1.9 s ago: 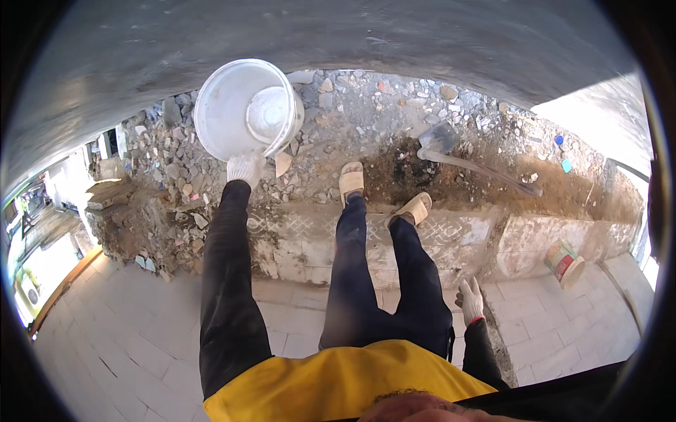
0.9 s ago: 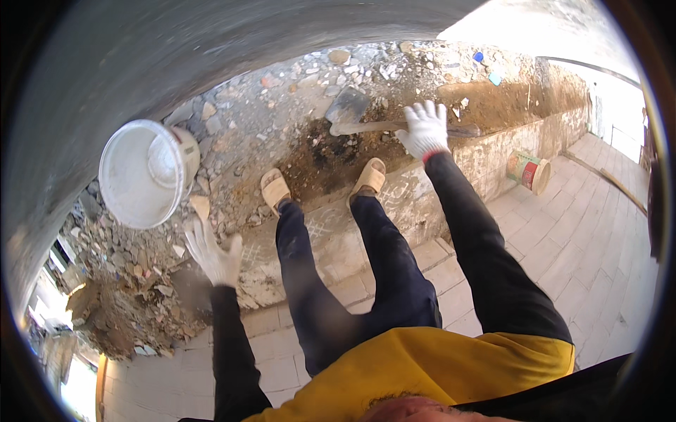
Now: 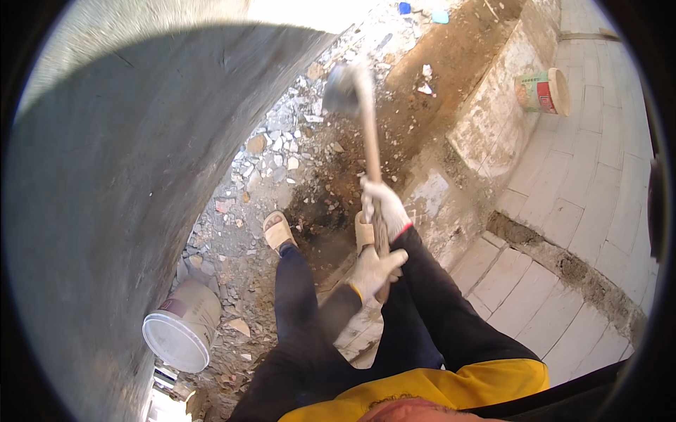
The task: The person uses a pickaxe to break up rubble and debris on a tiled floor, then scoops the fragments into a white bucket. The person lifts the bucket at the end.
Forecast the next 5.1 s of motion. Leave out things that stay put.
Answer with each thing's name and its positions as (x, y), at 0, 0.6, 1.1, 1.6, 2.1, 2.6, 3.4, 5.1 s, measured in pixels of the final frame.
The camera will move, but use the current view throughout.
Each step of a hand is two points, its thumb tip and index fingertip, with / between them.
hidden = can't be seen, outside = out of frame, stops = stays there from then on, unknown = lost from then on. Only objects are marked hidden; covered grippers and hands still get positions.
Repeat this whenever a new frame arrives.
hoe-like pickaxe with wooden handle: (373, 164) (310, 154) (287, 223) (368, 149) (286, 231) (414, 162) (347, 215) (276, 256)
left hand: (403, 255)/(395, 252) (274, 225)/(269, 213) (270, 333)/(261, 325) (338, 235)/(329, 230) (265, 337)/(256, 333) (387, 239)/(376, 235) (300, 311)/(293, 306) (272, 360)/(268, 355)
right hand: (364, 184)/(364, 185) (294, 157)/(296, 157) (264, 250)/(267, 250) (351, 151)/(351, 154) (263, 254)/(267, 249) (398, 163)/(397, 168) (320, 226)/(324, 228) (257, 277)/(263, 269)

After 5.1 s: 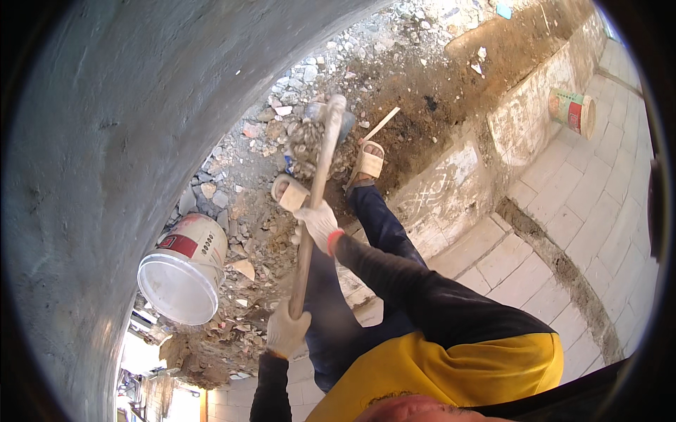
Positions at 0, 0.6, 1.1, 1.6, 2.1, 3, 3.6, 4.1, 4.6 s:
hoe-like pickaxe with wooden handle: (318, 192) (317, 111) (328, 183) (308, 155) (329, 185) (362, 137) (342, 222) (333, 279) (196, 394)
left hand: (306, 313)/(297, 306) (287, 192)/(272, 185) (319, 315)/(304, 308) (324, 257)/(309, 255) (354, 292)/(339, 292) (360, 234)/(346, 229) (360, 307)/(339, 290) (330, 401)/(296, 373) outside
right hand: (296, 213)/(301, 205) (312, 97)/(309, 96) (307, 200)/(310, 199) (303, 165)/(304, 167) (312, 194)/(313, 194) (349, 137)/(348, 139) (329, 209)/(330, 210) (328, 188)/(332, 188) (184, 369)/(194, 369)

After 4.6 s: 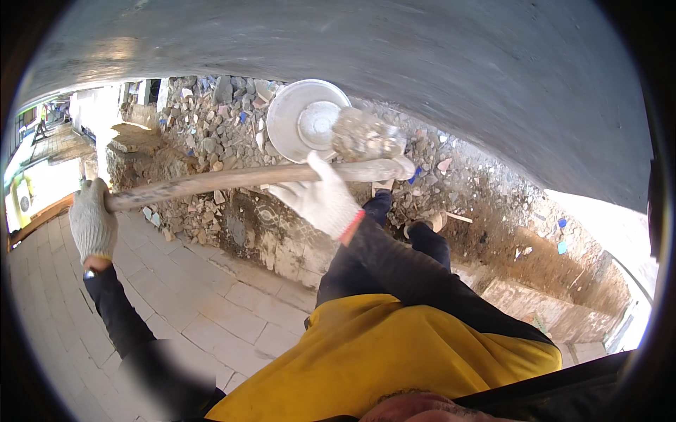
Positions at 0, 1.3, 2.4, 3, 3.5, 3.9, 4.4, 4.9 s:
hoe-like pickaxe with wooden handle: (280, 174) (441, 279) (384, 238) (385, 253) (284, 182) (420, 241) (417, 214) (385, 226)
left hand: (110, 200)/(107, 191) (377, 322)/(370, 309) (364, 285)/(357, 282) (337, 307)/(337, 286) (145, 196)/(142, 187) (334, 277)/(334, 270) (377, 249)/(373, 249) (337, 280)/(336, 279)
right hand: (318, 155)/(300, 164) (437, 264)/(433, 267) (377, 224)/(376, 225) (419, 217)/(416, 221) (274, 185)/(272, 180) (426, 226)/(425, 228) (416, 209)/(415, 211) (382, 216)/(384, 220)

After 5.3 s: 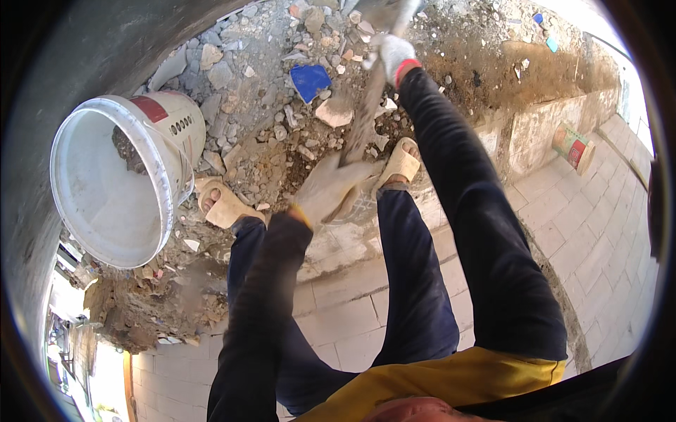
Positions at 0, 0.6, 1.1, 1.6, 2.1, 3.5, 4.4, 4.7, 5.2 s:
hoe-like pickaxe with wooden handle: (372, 95) (301, 193) (328, 247) outside (369, 201) (365, 228) (162, 318) (374, 159) (309, 87)
left hand: (366, 172)/(356, 180) (342, 318)/(344, 323) (356, 403)/(341, 371) outside (274, 339)/(264, 321) (407, 331)/(403, 334) outside/(151, 418) (270, 345)/(255, 329) (269, 203)/(255, 194)
right hand: (371, 44)/(370, 45) (275, 170)/(278, 167) (314, 138)/(317, 144) (176, 416)/(182, 400) (362, 180)/(359, 187) (334, 169)/(339, 175) outside/(120, 405) (349, 143)/(339, 158) (313, 52)/(309, 59)

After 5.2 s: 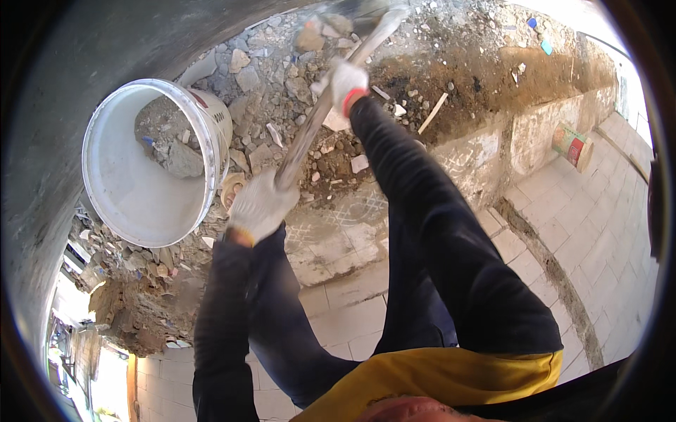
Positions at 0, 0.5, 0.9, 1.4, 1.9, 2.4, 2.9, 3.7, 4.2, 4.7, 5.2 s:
hoe-like pickaxe with wooden handle: (333, 90) (367, 138) (341, 120) (385, 139) (326, 181) (349, 201) (380, 282) (354, 205) (450, 139) (379, 204) (379, 212)
left hand: (300, 189)/(284, 183) (333, 280)/(320, 271) (333, 234)/(319, 230) (362, 259)/(351, 254) (367, 296)/(363, 299) (403, 312)/(400, 313) outside (251, 359)/(241, 344) (419, 219)/(408, 208) (378, 305)/(354, 298) (392, 321)/(371, 316)
right hand: (334, 60)/(330, 67) (347, 131)/(346, 141) (329, 105)/(326, 106) (369, 127)/(367, 134) (309, 177)/(309, 178) (320, 171)/(324, 172) (363, 118)/(362, 120) (345, 202)/(336, 200) (444, 117)/(442, 121) (357, 182)/(353, 181) (361, 182)/(359, 188)

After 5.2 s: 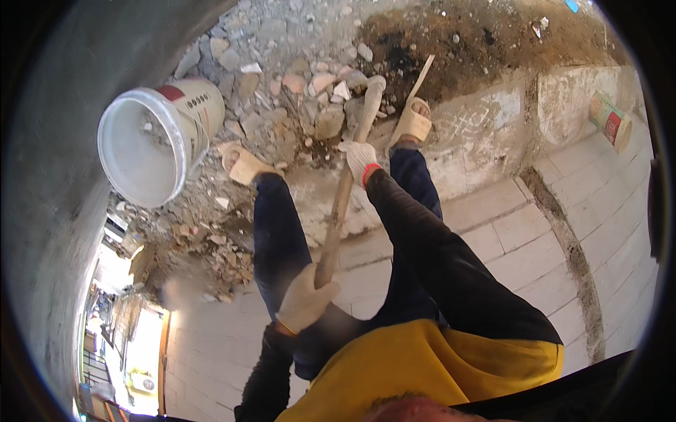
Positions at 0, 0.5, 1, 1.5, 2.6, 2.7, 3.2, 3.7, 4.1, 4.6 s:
hoe-like pickaxe with wooden handle: (350, 171) (340, 174) (356, 181) (224, 326) (365, 80) (339, 111) (342, 161) (345, 136) (345, 161) (329, 167)
left hand: (341, 284)/(328, 276) (339, 293)/(335, 289) (361, 303)/(354, 253) outside/(171, 404) (365, 179)/(361, 187) (342, 205)/(338, 217) (352, 291)/(348, 288) (347, 245)/(342, 248) (356, 271)/(354, 274) (339, 267)/(343, 269)
right hand: (343, 141)/(343, 148) (329, 145)/(331, 148) (341, 125)/(343, 126) (265, 162)/(280, 160) (364, 63)/(367, 58) (341, 93)/(345, 90) (326, 156)/(329, 157) (339, 121)/(336, 125) (338, 140)/(337, 142) (319, 135)/(321, 134)

